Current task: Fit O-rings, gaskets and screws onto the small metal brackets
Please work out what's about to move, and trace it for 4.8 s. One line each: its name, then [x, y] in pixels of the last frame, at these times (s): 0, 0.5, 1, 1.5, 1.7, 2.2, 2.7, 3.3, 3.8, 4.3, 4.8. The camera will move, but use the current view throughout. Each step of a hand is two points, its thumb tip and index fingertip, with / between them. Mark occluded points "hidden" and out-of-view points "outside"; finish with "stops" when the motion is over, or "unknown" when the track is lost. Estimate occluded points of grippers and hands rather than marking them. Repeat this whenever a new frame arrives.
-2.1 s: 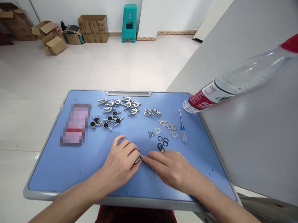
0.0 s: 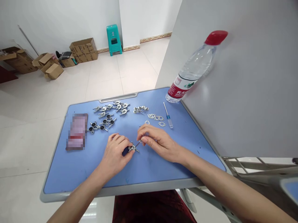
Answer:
small clear-handled screwdriver: [142, 139] [141, 140] [141, 142] [140, 142] [140, 143] hidden hidden hidden [134, 142] [135, 143] [134, 144]
right hand: [142, 137]/[139, 143] [142, 139]/[139, 145] [140, 143]/[136, 147] [141, 142]/[137, 146] [141, 143]/[136, 147] [135, 143]/[128, 136] [138, 142]/[129, 139] [136, 142]/[129, 137] [136, 146]/[125, 138] [138, 142]/[129, 137] [139, 145]/[130, 143]

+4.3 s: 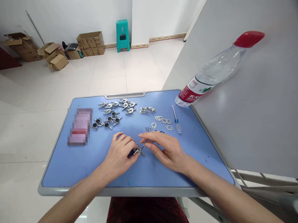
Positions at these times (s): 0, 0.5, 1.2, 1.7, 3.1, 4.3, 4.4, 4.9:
right hand: [147, 145]/[138, 139] [149, 148]/[139, 145] [144, 144]/[141, 145] [149, 146]/[139, 140] [149, 141]/[147, 142] [140, 151]/[126, 151] [138, 149]/[130, 149] [142, 147]/[133, 146]

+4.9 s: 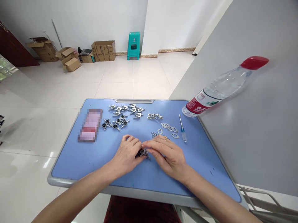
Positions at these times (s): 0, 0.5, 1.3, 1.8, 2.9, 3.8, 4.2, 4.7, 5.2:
right hand: [151, 148]/[142, 146] [151, 152]/[140, 147] [148, 150]/[146, 150] [150, 153]/[139, 149] [150, 153]/[142, 152] [149, 154]/[140, 148] [149, 150]/[143, 150] [149, 151]/[143, 148] [148, 148]/[146, 149]

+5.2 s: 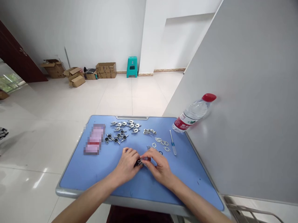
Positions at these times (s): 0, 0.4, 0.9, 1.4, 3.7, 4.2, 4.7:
assembled metal valve bracket: [139, 162] [139, 162] [139, 162] [139, 162] [113, 127] stops
metal valve body with black seal: hidden hidden hidden hidden [126, 142] [133, 152] [133, 154]
metal valve body with black seal: hidden hidden hidden hidden [127, 137] [133, 144] [135, 150]
left hand: [142, 162]/[140, 163] [141, 162]/[140, 162] [141, 162]/[140, 161] [141, 162]/[141, 161] [130, 142]/[128, 141] [139, 154]/[134, 150] [132, 145]/[139, 149]

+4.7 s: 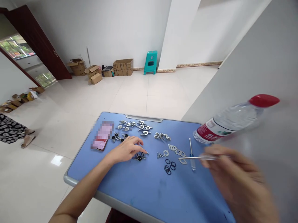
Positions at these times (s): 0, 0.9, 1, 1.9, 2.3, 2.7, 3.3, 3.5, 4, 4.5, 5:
small clear-handled screwdriver: [201, 157] [174, 145] [178, 150] [185, 158] [184, 160] [172, 146] [172, 147] hidden hidden hidden hidden
metal valve body with black seal: [139, 158] [142, 160] [146, 162] [146, 164] [146, 164] [146, 164] [147, 163] [146, 165] [145, 166] [146, 163] [147, 163]
metal valve body with black seal: [142, 154] [133, 137] [133, 137] [133, 137] [132, 137] stops
left hand: [139, 148]/[147, 154] [143, 165]/[145, 163] [145, 166]/[148, 163] [130, 137]/[135, 136] [134, 140]/[137, 138] [138, 146]/[141, 147] [144, 169]/[145, 164] [143, 168]/[146, 166] [143, 169]/[146, 168] [146, 166]/[145, 165] [145, 164]/[148, 164]
right hand: [216, 162]/[207, 158] [185, 138]/[180, 141] [184, 138]/[181, 144] [179, 143]/[176, 145] [176, 144]/[172, 147] [173, 145]/[171, 149] [174, 151]/[170, 151] [168, 142]/[164, 135] [160, 135]/[158, 136] [154, 162]/[154, 164] [158, 162]/[156, 165]

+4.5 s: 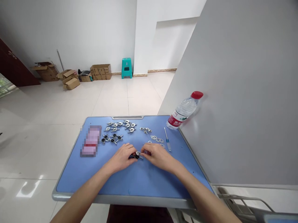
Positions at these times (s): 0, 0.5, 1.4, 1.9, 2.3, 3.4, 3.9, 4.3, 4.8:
right hand: [142, 153]/[142, 155] [146, 152]/[144, 155] [149, 152]/[149, 156] [144, 158]/[144, 161] [144, 159]/[143, 161] [150, 147]/[149, 149] [161, 145]/[158, 147] [160, 146]/[160, 151] [158, 146]/[158, 150]

